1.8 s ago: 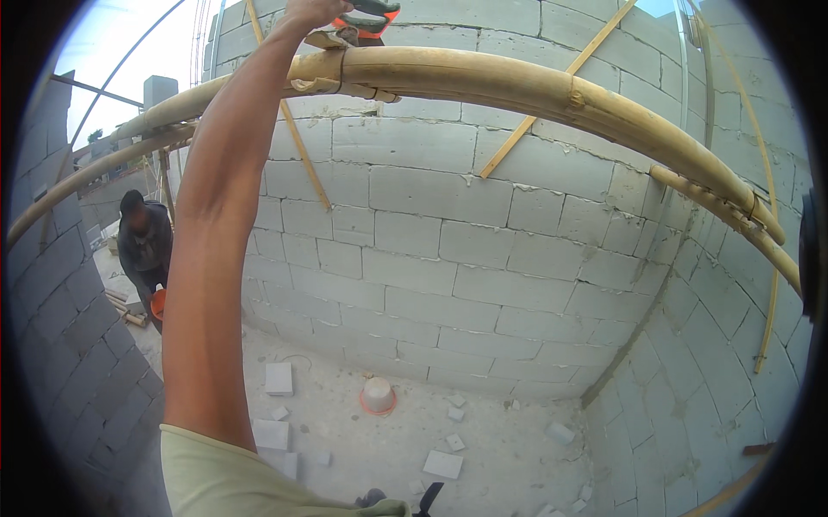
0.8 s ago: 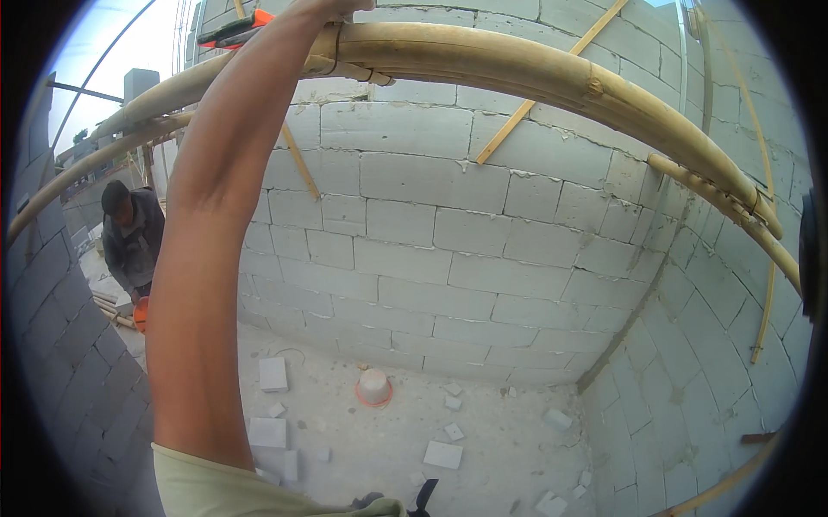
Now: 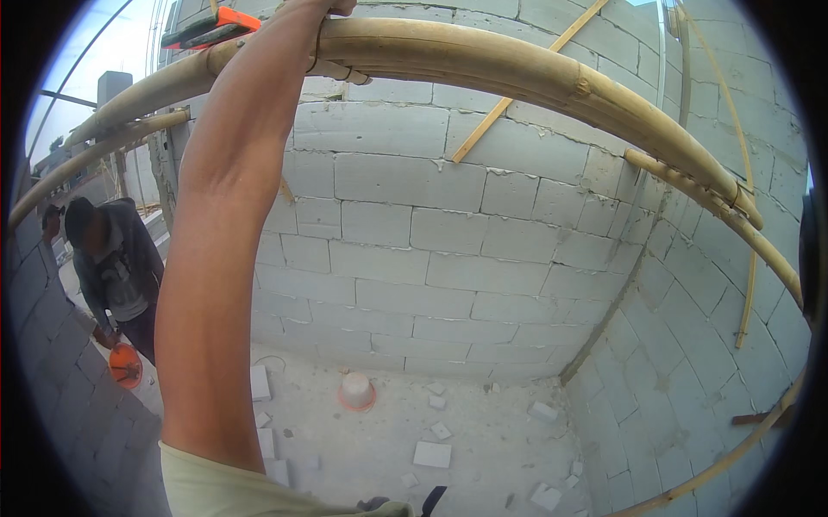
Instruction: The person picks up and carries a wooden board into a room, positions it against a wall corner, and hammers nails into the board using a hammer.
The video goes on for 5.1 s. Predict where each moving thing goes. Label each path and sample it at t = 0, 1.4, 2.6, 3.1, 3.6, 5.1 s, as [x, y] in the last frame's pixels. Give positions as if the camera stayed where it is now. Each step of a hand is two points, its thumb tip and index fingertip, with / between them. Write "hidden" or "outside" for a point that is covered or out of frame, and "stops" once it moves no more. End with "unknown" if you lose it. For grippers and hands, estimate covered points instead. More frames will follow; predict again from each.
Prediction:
claw hammer with pink and black handle: hidden hidden [384, 2] [547, 172] [648, 438] hidden
left hand: [362, 5]/outside [333, 10]/outside outside unknown
right hand: outside [482, 516]/[481, 516] outside outside outside unknown

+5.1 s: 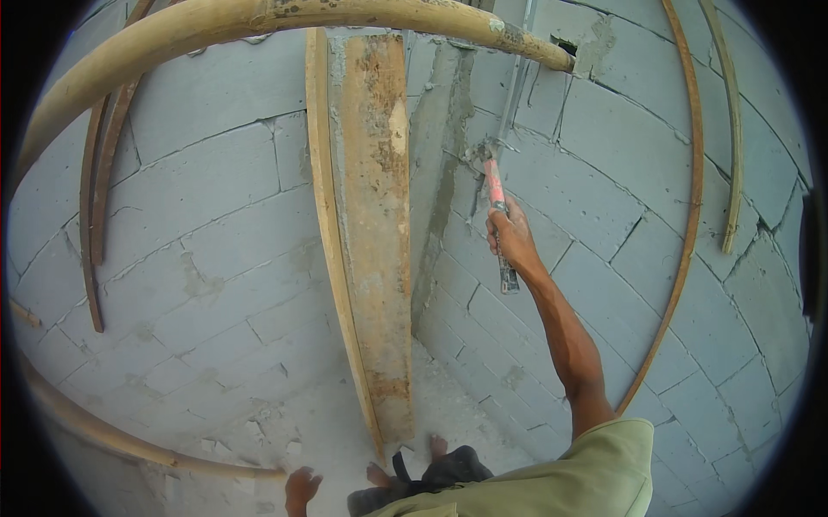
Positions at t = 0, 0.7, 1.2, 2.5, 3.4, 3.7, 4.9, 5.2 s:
claw hammer with pink and black handle: [497, 200] [480, 64] [518, 53] [499, 54] [441, 353] [444, 348] [485, 338] [448, 376]
L-shaped wooden formwork board: [369, 239] [369, 239] [369, 239] [369, 239] [364, 189] [403, 178] [412, 143] [380, 140]
left hand: [322, 475]/[311, 469] [369, 485]/[362, 484] [346, 456]/[337, 455] [355, 457]/[349, 455] [352, 320]/[345, 313] [375, 332]/[366, 321] [383, 116]/[359, 115] [367, 35]/[352, 35]
right hand: [495, 208]/[489, 204] [468, 52]/[469, 61] [511, 33]/[513, 34] [506, 42]/[506, 40] [426, 350]/[425, 345] [433, 349]/[430, 346] [477, 328]/[473, 322] [451, 358]/[449, 357]

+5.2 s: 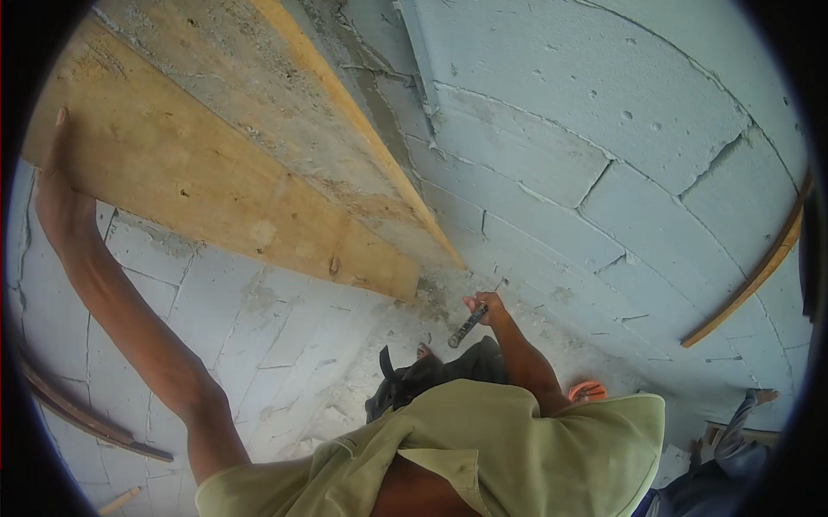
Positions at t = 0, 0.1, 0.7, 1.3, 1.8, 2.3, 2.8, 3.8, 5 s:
claw hammer with pink and black handle: [477, 313] [455, 312] hidden hidden hidden hidden hidden [438, 163] [401, 131]
L-shaped wooden formwork board: [220, 142] [214, 154] [146, 75] outside outside outside hidden hidden hidden
right hand: [472, 291]/[470, 289] [461, 287]/[458, 290] [436, 279]/[432, 286] [419, 232]/[413, 241] [411, 220]/[405, 228] [407, 207]/[400, 213] [400, 171]/[393, 174] [420, 166]/[419, 173] [390, 122]/[398, 113]

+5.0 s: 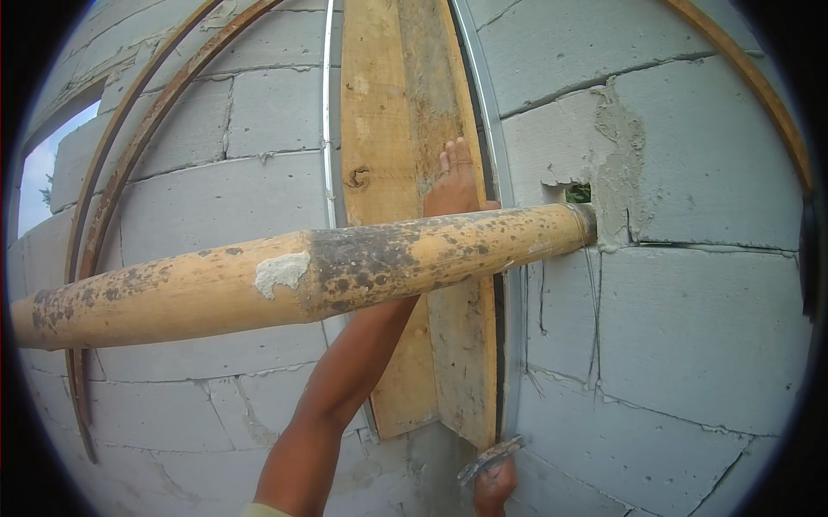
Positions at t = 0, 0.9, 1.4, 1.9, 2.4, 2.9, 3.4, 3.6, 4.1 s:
claw hammer with pink and black handle: [490, 465] [492, 460] [513, 469] [517, 481] [522, 484] [526, 481] [514, 473] [517, 488] hidden
L-shaped wooden formwork board: [411, 142] [410, 158] [417, 145] [421, 151] [421, 143] [421, 141] [419, 146] [418, 164] [413, 208]
left hand: [490, 202]/[459, 144] [447, 243]/[423, 192] [377, 346]/[356, 330] [384, 347]/[373, 338] [381, 336]/[370, 323] [379, 326]/[369, 313] [380, 334]/[369, 325] [386, 362]/[376, 358] [386, 433]/[375, 426]
right hand: [485, 455]/[494, 450] [484, 456]/[489, 453] [503, 468]/[498, 467] [498, 478]/[503, 473] [499, 475]/[507, 469] [509, 466]/[518, 460] [504, 465]/[507, 470] [513, 484]/[506, 491] [500, 511]/[490, 512]

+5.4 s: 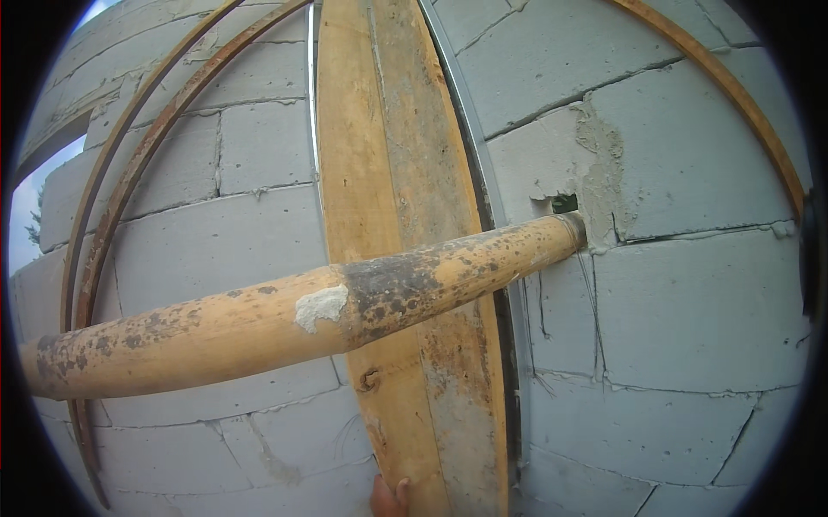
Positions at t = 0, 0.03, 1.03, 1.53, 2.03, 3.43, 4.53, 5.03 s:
claw hammer with pink and black handle: hidden hidden outside hidden hidden [488, 502] [497, 469] [498, 482]
L-shaped wooden formwork board: [408, 246] [407, 247] [407, 224] [394, 219] [392, 211] [389, 302] [399, 184] [413, 272]
left hand: [404, 480]/[389, 474] [403, 480]/[387, 474] [387, 420]/[367, 412] [506, 432]/[477, 403] [507, 415]/[480, 384] [457, 476]/[449, 436] [461, 443]/[449, 406] [461, 437]/[450, 397]
right hand: outside outside [494, 498]/[503, 498] [496, 511]/[506, 504] outside [479, 496]/[479, 487] [493, 478]/[494, 466] [483, 470]/[485, 474]

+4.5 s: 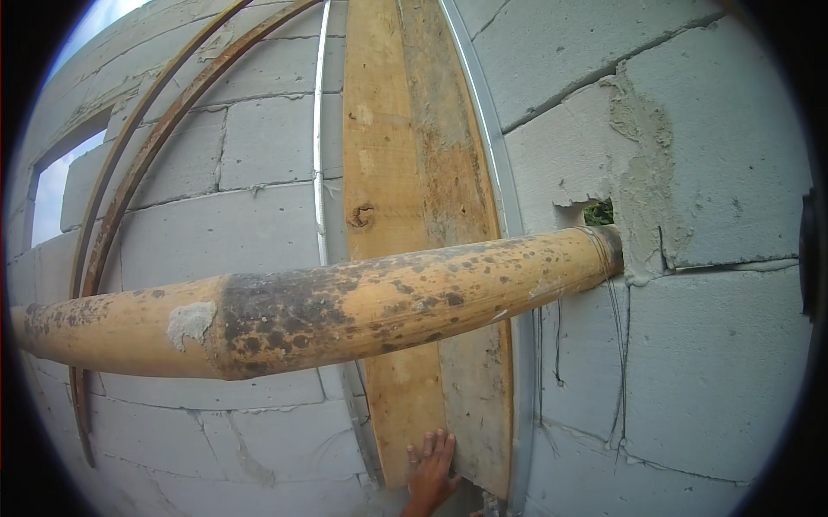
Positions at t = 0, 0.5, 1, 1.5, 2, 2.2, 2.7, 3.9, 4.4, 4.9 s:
claw hammer with pink and black handle: [493, 505] outside [432, 477] [436, 426] [429, 442] [422, 447] [422, 477] outside outside [447, 482]
L-shaped wooden formwork board: [424, 187] [431, 284] [440, 322] [447, 301] [437, 328] [441, 327] [445, 336] [441, 353] [441, 356] [447, 348]
left hand: [459, 473]/[450, 434] [459, 468]/[452, 424] [463, 464]/[453, 428] [460, 478]/[451, 449] [405, 423]/[406, 403] [411, 419]/[397, 395] [395, 416]/[390, 387] [415, 419]/[401, 379] [416, 421]/[408, 380] [427, 418]/[412, 380]
right hand: [486, 514]/[491, 502] [474, 506]/[477, 510] [422, 461]/[455, 426] [424, 413]/[441, 410] [422, 401]/[444, 398] [411, 409]/[437, 404] [413, 466]/[433, 462] [369, 516]/[390, 509] [371, 510]/[392, 507] [431, 474]/[450, 473]

